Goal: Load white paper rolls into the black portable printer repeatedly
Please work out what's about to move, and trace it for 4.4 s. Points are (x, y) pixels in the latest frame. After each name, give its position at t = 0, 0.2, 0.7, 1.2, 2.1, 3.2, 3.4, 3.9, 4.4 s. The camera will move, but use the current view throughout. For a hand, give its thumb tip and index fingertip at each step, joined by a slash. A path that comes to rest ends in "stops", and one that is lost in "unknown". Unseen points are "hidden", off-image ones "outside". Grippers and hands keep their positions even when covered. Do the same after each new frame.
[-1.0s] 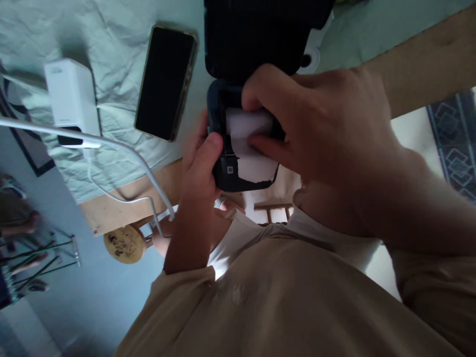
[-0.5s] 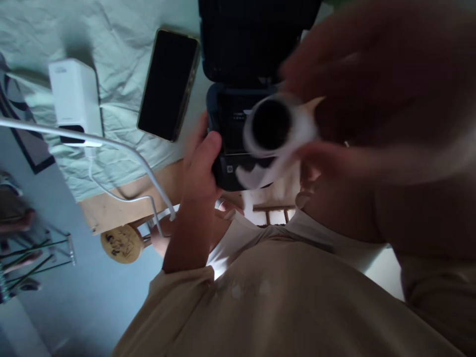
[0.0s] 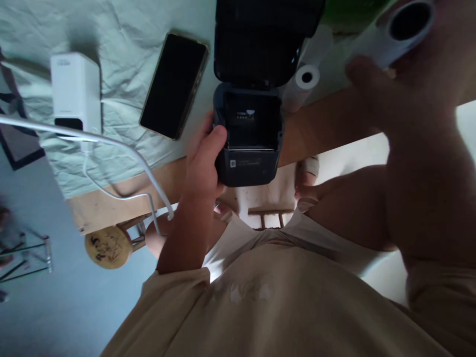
white paper roll with wide black core: (393, 35) (376, 52) stops
white paper roll with narrow core: (301, 86) (301, 86) (297, 75) (300, 108) hidden hidden hidden hidden hidden
black smartphone: (174, 85) (174, 85) (174, 85) (174, 85) (174, 85) (174, 85) (174, 85) (174, 85) (175, 96)
left hand: (218, 120)/(233, 112) (215, 120)/(231, 111) (212, 119)/(231, 109) (212, 120)/(230, 107) (209, 123)/(222, 110) (244, 166)/(221, 100) (244, 171)/(224, 103) unknown
right hand: (343, 74)/(360, 41) (353, 70)/(386, 9) (298, 98)/(294, 28) (310, 101)/(300, 77) unknown

